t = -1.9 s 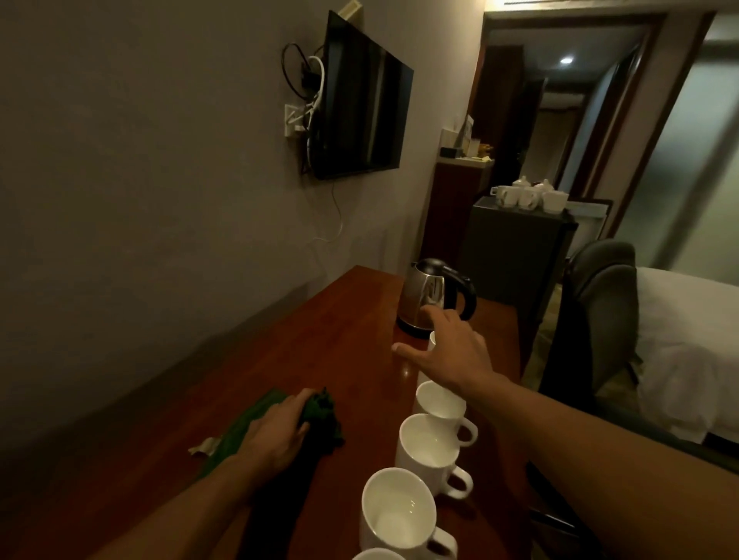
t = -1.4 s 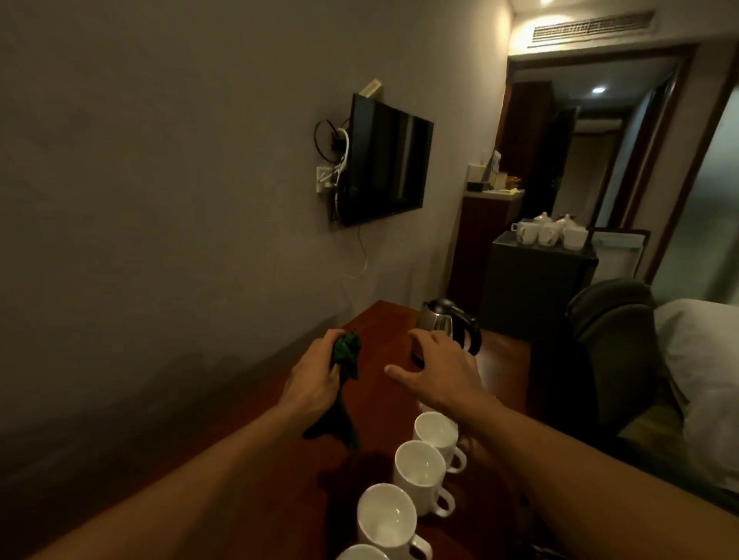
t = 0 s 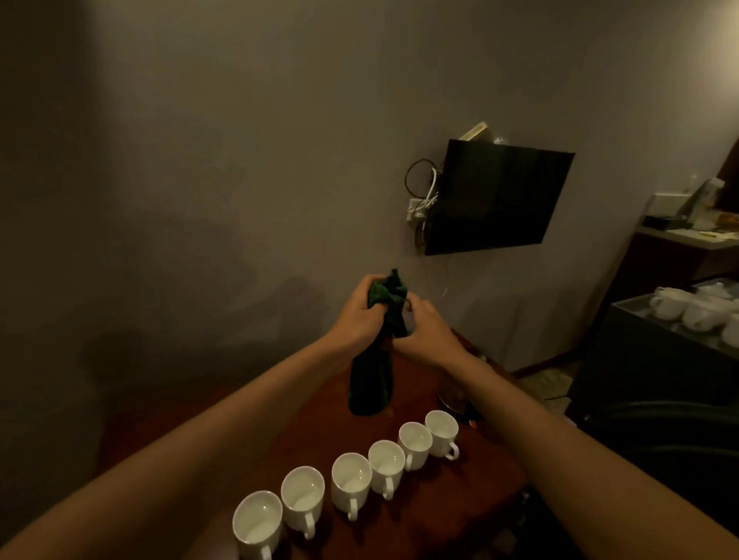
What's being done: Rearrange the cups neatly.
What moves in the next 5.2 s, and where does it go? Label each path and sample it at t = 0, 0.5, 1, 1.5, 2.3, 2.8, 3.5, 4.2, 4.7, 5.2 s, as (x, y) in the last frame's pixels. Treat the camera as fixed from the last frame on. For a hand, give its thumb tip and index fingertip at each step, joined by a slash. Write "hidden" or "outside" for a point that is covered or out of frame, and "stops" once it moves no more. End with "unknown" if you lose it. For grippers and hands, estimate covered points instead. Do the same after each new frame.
green cloth: (378, 344) (349, 319) (348, 277) (368, 285) (345, 285) (346, 270) (369, 261) (376, 264) (388, 245) (388, 245)
left hand: (382, 296)/(393, 285) (339, 269)/(339, 264) (311, 235)/(313, 233) (351, 272)/(333, 270) (301, 263)/(303, 266) (287, 251)/(280, 254) (357, 234)/(357, 232) (358, 232)/(357, 219) (366, 218)/(371, 214) (378, 211)/(372, 206)
right hand: (379, 340)/(393, 295) (353, 336)/(360, 303) (372, 254)/(371, 259) (373, 256)/(369, 241) (374, 249)/(367, 254) (381, 222)/(381, 226) (366, 233)/(361, 228) (370, 238)/(365, 211) (381, 218)/(384, 196) (387, 207)/(392, 192)

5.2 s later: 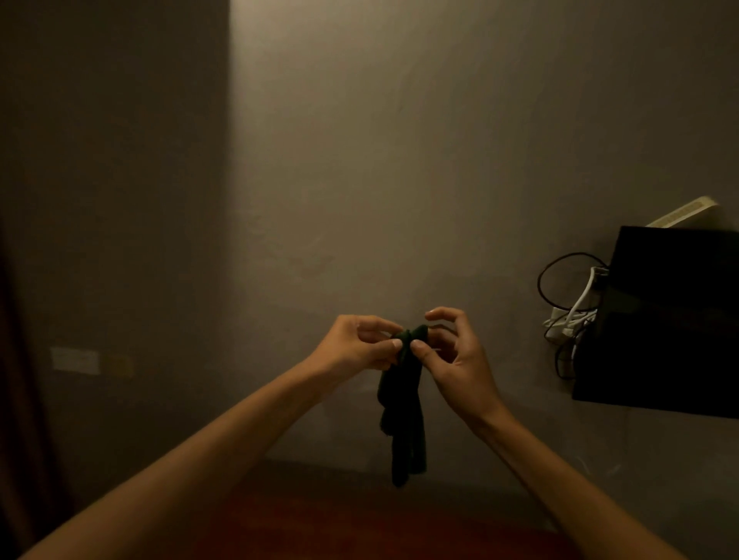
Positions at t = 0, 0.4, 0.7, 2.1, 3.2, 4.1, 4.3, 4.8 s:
green cloth: (403, 404) (401, 421) (409, 411) (437, 393) (387, 538) outside outside outside
left hand: (398, 345)/(400, 333) (402, 337)/(393, 330) (413, 349)/(409, 335) (391, 351)/(375, 346) (338, 483)/(345, 474) (327, 547)/(332, 542) (338, 551)/(339, 549) outside
right hand: (414, 342)/(426, 318) (417, 345)/(426, 333) (422, 349)/(415, 339) (471, 318)/(469, 318) (423, 495)/(422, 496) (398, 541)/(400, 547) (395, 553)/(398, 546) (391, 555)/(391, 538)

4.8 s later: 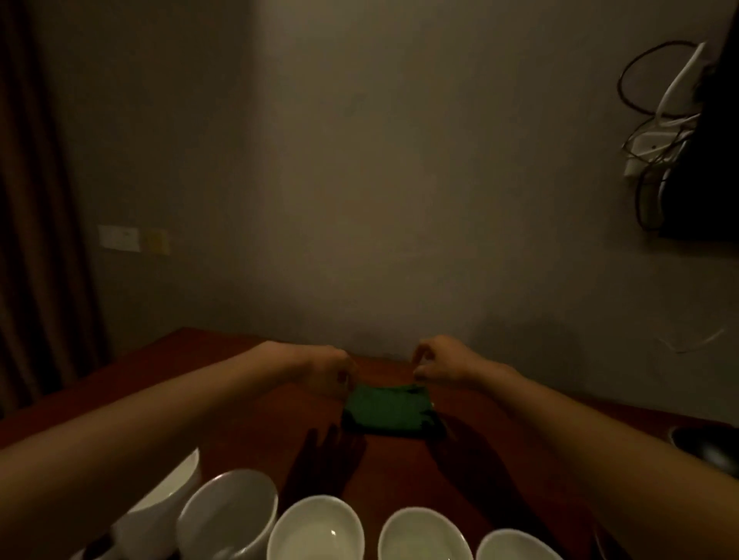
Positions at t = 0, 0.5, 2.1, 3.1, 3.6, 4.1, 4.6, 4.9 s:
white mug: (227, 517) (227, 517) (227, 517) (227, 517) (227, 517) (227, 517) (232, 539) (244, 519)
white mug: (316, 532) (316, 532) (316, 532) (327, 534) (343, 479) (349, 461) (338, 475) (337, 477)
white mug: (424, 537) (424, 537) (414, 477) (410, 483) (409, 471) (409, 476) (411, 486) (411, 486)
white mug: (517, 547) (517, 547) (488, 495) (486, 505) stops
left hand: (345, 390)/(349, 387) (377, 415)/(360, 416) (441, 501)/(402, 419) outside/(343, 475) (350, 524)/(348, 430) (366, 486)/(353, 410) outside/(267, 453) (251, 552)/(265, 443)
right hand: (414, 370)/(416, 360) (402, 412)/(408, 396) (472, 525)/(479, 453) (385, 498)/(392, 398) (410, 498)/(402, 405) (412, 495)/(402, 425) (367, 510)/(328, 409) (326, 515)/(307, 407)

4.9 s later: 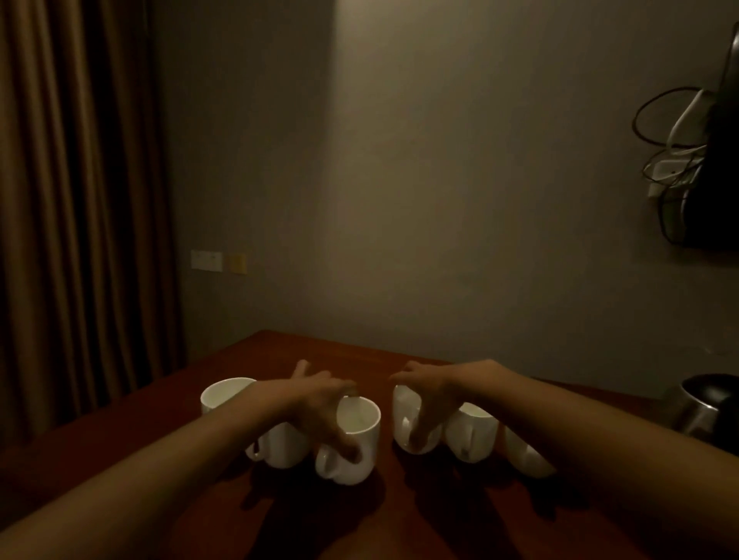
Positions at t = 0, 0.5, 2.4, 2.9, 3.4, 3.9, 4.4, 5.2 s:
white mug: (225, 395) (225, 395) hidden hidden (265, 393) (284, 401) stops
white mug: (350, 440) (361, 413) (364, 395) stops
steel electric kettle: (702, 433) (702, 433) (702, 433) (702, 433) (702, 433) (702, 433) outside (732, 463)
left hand: (363, 452)/(359, 392) (370, 420)/(368, 378) unknown
right hand: (410, 439)/(386, 371) (422, 436)/(389, 382) (393, 436)/(370, 363) (404, 420)/(384, 353) (442, 401)/(433, 343) (586, 402)/(568, 334) (705, 401)/(689, 364) outside/(668, 352)

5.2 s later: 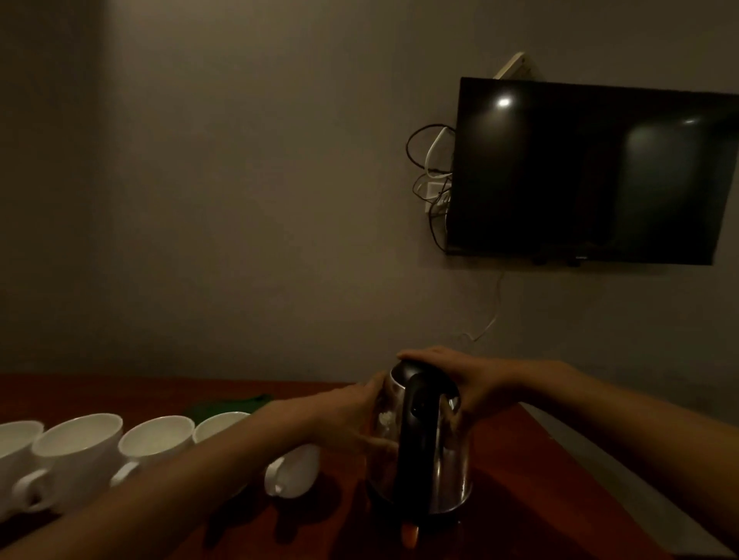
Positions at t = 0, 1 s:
steel electric kettle: (419, 445) (383, 423)
left hand: (384, 445)/(390, 385) (377, 435)/(368, 367)
right hand: (449, 428)/(401, 349) (415, 411)/(363, 343)

